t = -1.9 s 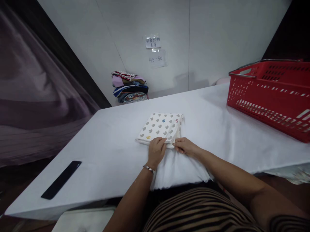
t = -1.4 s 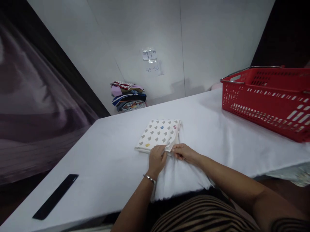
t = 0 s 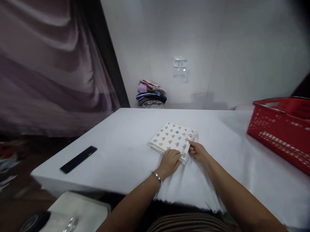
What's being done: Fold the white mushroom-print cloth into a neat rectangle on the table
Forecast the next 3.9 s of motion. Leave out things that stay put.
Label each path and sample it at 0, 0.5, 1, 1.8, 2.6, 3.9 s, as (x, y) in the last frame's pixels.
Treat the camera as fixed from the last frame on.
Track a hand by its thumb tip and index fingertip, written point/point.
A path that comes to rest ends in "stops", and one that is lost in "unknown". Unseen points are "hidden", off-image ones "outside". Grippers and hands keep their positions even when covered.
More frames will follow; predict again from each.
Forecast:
left hand: (178, 160)/(183, 157) (179, 162)/(179, 154) (151, 146)/(152, 140) (151, 145)/(151, 139) (153, 146)/(155, 140) (158, 151)/(162, 149)
right hand: (187, 140)/(189, 142) (187, 143)/(190, 145) (188, 143)/(191, 138) (180, 158)/(178, 150) (180, 158)/(176, 153) (178, 159)/(173, 158)

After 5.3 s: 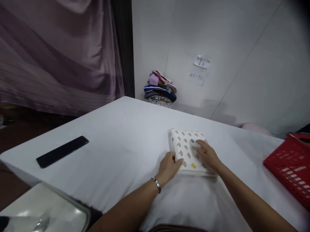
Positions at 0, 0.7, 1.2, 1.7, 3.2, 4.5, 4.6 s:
white mushroom-print cloth: (191, 150) (191, 150) (191, 149) (191, 149) (181, 150) stops
left hand: (181, 160)/(177, 160) (181, 163)/(177, 165) (181, 160)/(175, 164) (179, 151)/(173, 145) (185, 140)/(181, 133) (180, 134)/(177, 129) (180, 133)/(178, 129)
right hand: (197, 148)/(195, 142) (177, 139)/(177, 133) (179, 138)/(178, 133) (209, 158)/(211, 150) (203, 146)/(200, 143) (200, 144)/(198, 143) (200, 144)/(198, 143)

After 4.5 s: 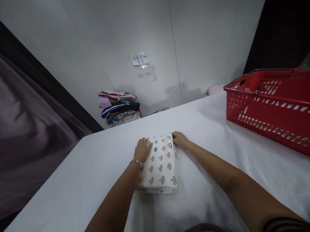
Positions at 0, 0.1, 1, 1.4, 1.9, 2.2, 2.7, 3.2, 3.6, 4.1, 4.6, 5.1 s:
left hand: (151, 144)/(148, 139) (151, 143)/(148, 139) (156, 140)/(155, 137) (169, 141)/(167, 135) (171, 144)/(170, 136) (171, 144)/(171, 138) (174, 147)/(171, 138) (180, 158)/(173, 149) (171, 163)/(169, 156) (166, 161)/(166, 158) stops
right hand: (173, 141)/(171, 141) (173, 141)/(171, 141) (175, 137)/(173, 138) (175, 139)/(173, 139) (176, 137)/(173, 137) (176, 137)/(173, 137) (176, 140)/(174, 139) (177, 141)/(176, 140) (177, 151)/(175, 150) (173, 150)/(174, 151) (175, 157)/(178, 160) (172, 157)/(176, 161)

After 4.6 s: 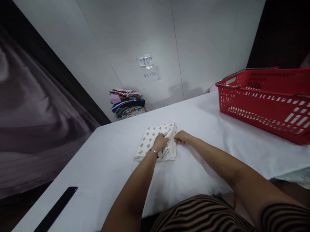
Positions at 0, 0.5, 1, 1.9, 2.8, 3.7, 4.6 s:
left hand: (167, 140)/(167, 138) (167, 140)/(167, 138) (168, 135)/(166, 137) (166, 138)/(163, 133) (170, 144)/(169, 137) (154, 144)/(151, 138) (144, 146)/(142, 142)

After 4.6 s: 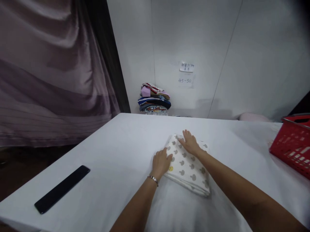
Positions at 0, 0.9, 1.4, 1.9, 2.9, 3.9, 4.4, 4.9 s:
white mushroom-print cloth: (186, 161) (185, 160) (187, 158) (189, 158) (186, 156) (188, 156) (190, 157) (192, 158)
left hand: (170, 154)/(166, 148) (170, 154)/(167, 149) (169, 151)/(165, 149) (175, 158)/(168, 152) (174, 156)/(169, 154) (174, 157)/(169, 153) (175, 157)/(169, 152) (179, 178)/(177, 167)
right hand: (179, 141)/(182, 134) (171, 140)/(173, 134) (202, 144)/(207, 138) (199, 142)/(202, 136) (169, 142)/(169, 136) (190, 142)/(190, 138) (223, 167)/(219, 161) (222, 181)/(216, 171)

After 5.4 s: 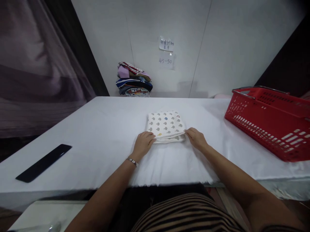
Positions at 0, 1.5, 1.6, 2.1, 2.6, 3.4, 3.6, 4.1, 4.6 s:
left hand: (154, 139)/(157, 138) (158, 141)/(161, 138) (158, 143)/(161, 138) (158, 140)/(159, 137) (159, 139)/(160, 138) (159, 141)/(162, 138) (160, 142)/(162, 138) (158, 143)/(160, 140) (149, 133)/(148, 133)

